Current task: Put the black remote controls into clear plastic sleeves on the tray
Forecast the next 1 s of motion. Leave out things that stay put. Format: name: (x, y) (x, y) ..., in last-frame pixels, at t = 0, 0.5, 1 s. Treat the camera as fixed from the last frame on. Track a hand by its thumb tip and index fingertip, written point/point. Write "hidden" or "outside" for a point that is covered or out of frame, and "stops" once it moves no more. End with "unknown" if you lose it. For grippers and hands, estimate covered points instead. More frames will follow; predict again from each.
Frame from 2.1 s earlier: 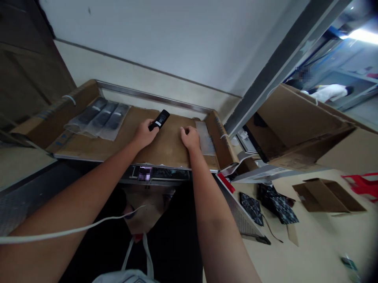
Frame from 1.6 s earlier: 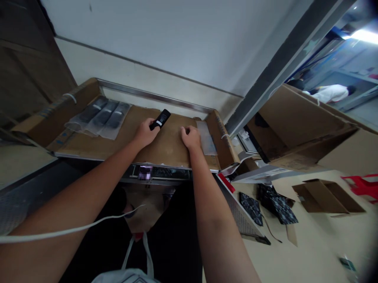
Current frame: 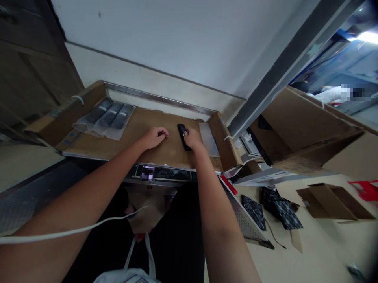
black remote control: (184, 137) (189, 136) (197, 136)
right hand: (184, 133)/(184, 131) (189, 139)/(190, 131) (196, 137)/(196, 132)

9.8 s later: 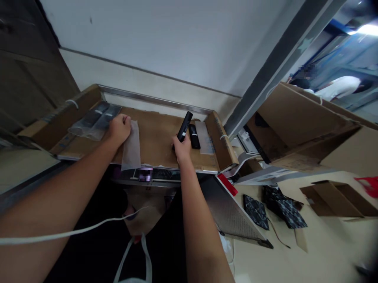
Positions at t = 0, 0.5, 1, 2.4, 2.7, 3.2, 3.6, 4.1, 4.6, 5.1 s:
black remote control: (184, 127) (180, 128) (185, 135) stops
clear plastic sleeve: (131, 145) (131, 139) (133, 140) (134, 140) (134, 140) (134, 140) (134, 140) (132, 137) (133, 139) (134, 140)
left hand: (127, 119)/(129, 122) (132, 120)/(130, 115) (142, 130)/(135, 119) (140, 131)/(135, 120) (140, 132)/(135, 121) (140, 131)/(135, 121) (141, 131)/(132, 120) (146, 145)/(140, 131) (147, 152)/(143, 132) (135, 137)/(134, 131)
right hand: (174, 137)/(176, 136) (173, 138)/(179, 133) (184, 138)/(186, 133) (183, 140)/(192, 136) (182, 138)/(191, 135) (183, 136)/(190, 134) (181, 136)/(186, 131) (179, 135)/(181, 131) (176, 137)/(178, 133) (173, 142)/(170, 141)

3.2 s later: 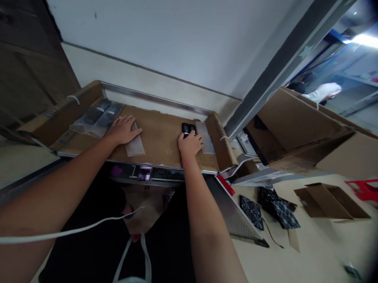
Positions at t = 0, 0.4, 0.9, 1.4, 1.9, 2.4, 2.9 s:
left hand: (141, 129)/(136, 119) (141, 129)/(133, 117) (147, 143)/(141, 129) (148, 150)/(144, 130) (136, 135)/(135, 129) stops
right hand: (184, 135)/(191, 134) (182, 135)/(187, 130) (179, 134)/(182, 130) (177, 135)/(179, 132) (174, 140)/(172, 140) (143, 175)/(151, 170) (141, 177)/(148, 171)

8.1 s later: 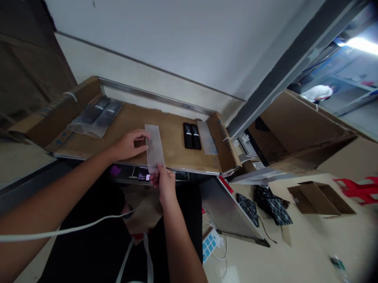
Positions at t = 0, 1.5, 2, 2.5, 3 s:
clear plastic sleeve: (155, 148) (175, 136) (205, 136) (206, 136) (209, 138)
right hand: (159, 162)/(153, 174) (191, 142)/(189, 145) (216, 144)/(217, 143) (211, 145)/(211, 141) (212, 158)/(213, 155)

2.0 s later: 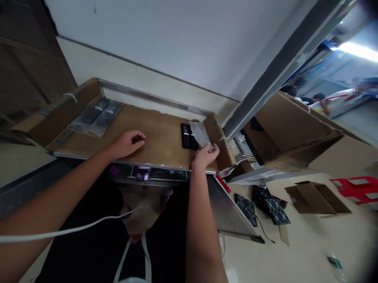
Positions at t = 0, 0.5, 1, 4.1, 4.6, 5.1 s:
left hand: (145, 142)/(145, 139) (144, 142)/(145, 139) (144, 142)/(145, 140) (174, 124)/(178, 137) (176, 125)/(178, 137) (163, 123)/(161, 125)
right hand: (212, 143)/(213, 142) (207, 144)/(207, 141) (208, 156)/(209, 154) unknown

